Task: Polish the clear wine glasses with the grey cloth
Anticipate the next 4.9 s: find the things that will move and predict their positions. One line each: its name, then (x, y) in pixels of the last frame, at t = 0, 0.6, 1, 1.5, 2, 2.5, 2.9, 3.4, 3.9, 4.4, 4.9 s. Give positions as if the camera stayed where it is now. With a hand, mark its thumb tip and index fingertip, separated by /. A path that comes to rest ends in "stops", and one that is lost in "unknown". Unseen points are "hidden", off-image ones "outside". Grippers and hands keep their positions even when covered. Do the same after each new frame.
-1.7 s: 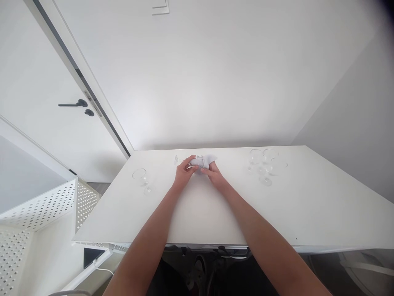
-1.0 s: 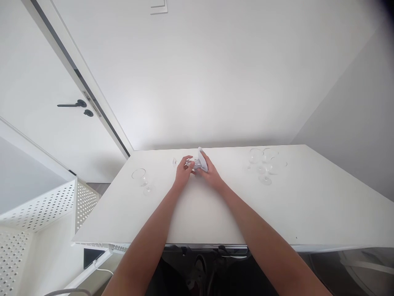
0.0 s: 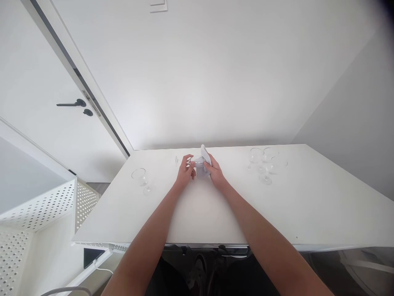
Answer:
grey cloth: (203, 160) (202, 160) (204, 161) (205, 160) (204, 161) (204, 161) (207, 163) (212, 158) (215, 156) (209, 163) (211, 162)
clear wine glass: (193, 164) (194, 163) (195, 162) (197, 162) (195, 162) (196, 162) (197, 162) (200, 161) (206, 163) stops
left hand: (195, 162)/(194, 157) (195, 162)/(195, 157) (198, 165)/(197, 156) (197, 166)/(196, 155) (193, 161)/(193, 159) (193, 161)/(193, 159) (195, 162)/(196, 158) (183, 157)/(190, 159) (202, 170)/(205, 173) stops
right hand: (206, 161)/(202, 153) (202, 165)/(202, 151) (204, 163)/(205, 152) (205, 163)/(206, 152) (201, 167)/(203, 151) (201, 167)/(202, 153) (205, 162)/(207, 152) (210, 158)/(212, 151) (221, 154)/(219, 150) (217, 155)/(210, 157) (218, 155)/(210, 156)

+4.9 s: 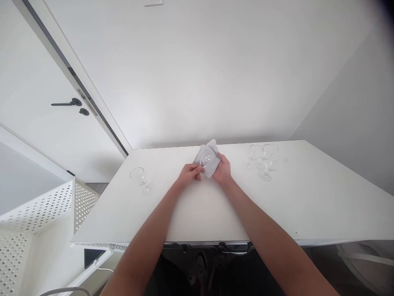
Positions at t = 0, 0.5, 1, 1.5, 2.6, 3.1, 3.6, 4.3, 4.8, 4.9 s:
clear wine glass: (205, 161) (202, 160) (202, 159) (200, 160) (203, 161) (205, 164) (206, 165) (204, 161) (192, 157) (190, 157)
left hand: (202, 166)/(203, 173) (200, 164)/(199, 170) (199, 165)/(198, 165) (197, 164)/(196, 164) (203, 167)/(204, 170) (204, 168)/(205, 177) (203, 168)/(206, 178) (201, 165)/(206, 171) (197, 162)/(194, 156) (196, 161)/(191, 153)
right hand: (216, 153)/(209, 154) (216, 153)/(210, 151) (213, 153)/(209, 150) (212, 155)/(207, 155) (215, 152)/(210, 156) (215, 152)/(208, 156) (215, 151)/(207, 156) (220, 153)/(217, 152) (201, 167)/(202, 161) (201, 167)/(202, 162)

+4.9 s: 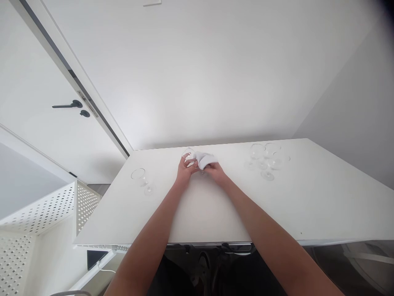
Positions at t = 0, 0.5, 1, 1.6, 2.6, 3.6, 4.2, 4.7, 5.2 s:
grey cloth: (206, 160) (201, 162) (199, 173) (203, 171) (197, 174) (199, 172) (213, 158) (211, 159) (209, 159)
left hand: (197, 161)/(192, 153) (197, 162)/(194, 153) (193, 157)/(194, 152) (192, 158)/(193, 153) (188, 156)/(189, 153) (191, 158)/(190, 151) (187, 157)/(183, 149) (201, 165)/(191, 153) (198, 163)/(188, 152)
right hand: (203, 167)/(203, 162) (198, 167)/(199, 161) (198, 171)/(194, 162) (199, 164)/(197, 164) (201, 167)/(199, 167) (196, 168)/(198, 168) (220, 151)/(218, 153) (215, 155)/(213, 153) (215, 153)/(212, 153)

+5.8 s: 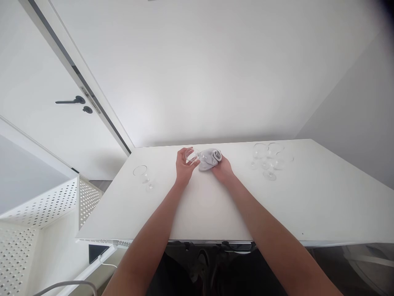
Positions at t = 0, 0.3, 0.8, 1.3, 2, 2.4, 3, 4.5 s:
grey cloth: (210, 160) (211, 159) (212, 171) (222, 183) hidden hidden hidden (200, 176)
clear wine glass: (193, 156) (193, 156) (192, 155) (195, 158) (241, 164) (258, 165) stops
left hand: (200, 160)/(190, 150) (199, 160)/(189, 150) (197, 158)/(187, 149) (199, 159)/(192, 148) (193, 161)/(193, 155) (194, 165)/(196, 158) (195, 165)/(197, 159) unknown
right hand: (216, 152)/(212, 152) (217, 152)/(215, 152) (208, 160)/(208, 167) (200, 180)/(192, 170) (239, 190)/(233, 177) (256, 189)/(251, 176) (256, 186)/(252, 174) (189, 158)/(192, 159)

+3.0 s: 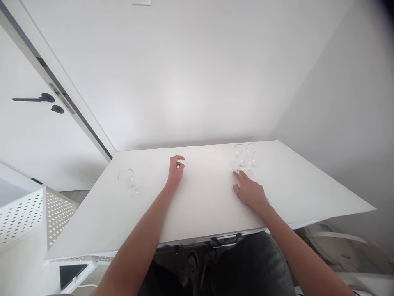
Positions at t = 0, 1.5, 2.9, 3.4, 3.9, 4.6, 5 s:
grey cloth: hidden (188, 176) (206, 158) (205, 158) (199, 162) (192, 168) (191, 168)
clear wine glass: (128, 180) hidden (185, 158) (183, 159) stops
right hand: (238, 183)/(235, 172) (178, 159)/(181, 161) (210, 154)/(211, 151) (212, 151)/(209, 151) unknown

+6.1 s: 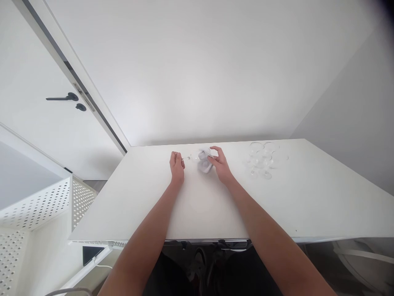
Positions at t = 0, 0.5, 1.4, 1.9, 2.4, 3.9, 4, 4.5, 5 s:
grey cloth: (205, 161) (206, 163) (207, 163) (206, 159) (206, 163) (217, 153) (220, 152) (222, 152) (211, 157)
clear wine glass: (193, 157) (197, 161) (197, 160) (196, 158) (196, 161) (205, 156) (207, 157) (204, 152) (205, 155)
left hand: (181, 152)/(180, 161) (185, 153)/(184, 161) (186, 156)/(185, 160) (185, 156)/(184, 160) (185, 155)/(185, 159) (195, 159)/(194, 165) (200, 162)/(199, 167) (200, 161)/(201, 168) (200, 162)/(197, 171)
right hand: (208, 157)/(210, 149) (206, 167)/(205, 148) (204, 161)/(204, 152) (202, 162)/(203, 155) (202, 164)/(203, 152) (211, 154)/(217, 145) (216, 152)/(225, 143) (225, 148)/(223, 146) (217, 152)/(211, 151)

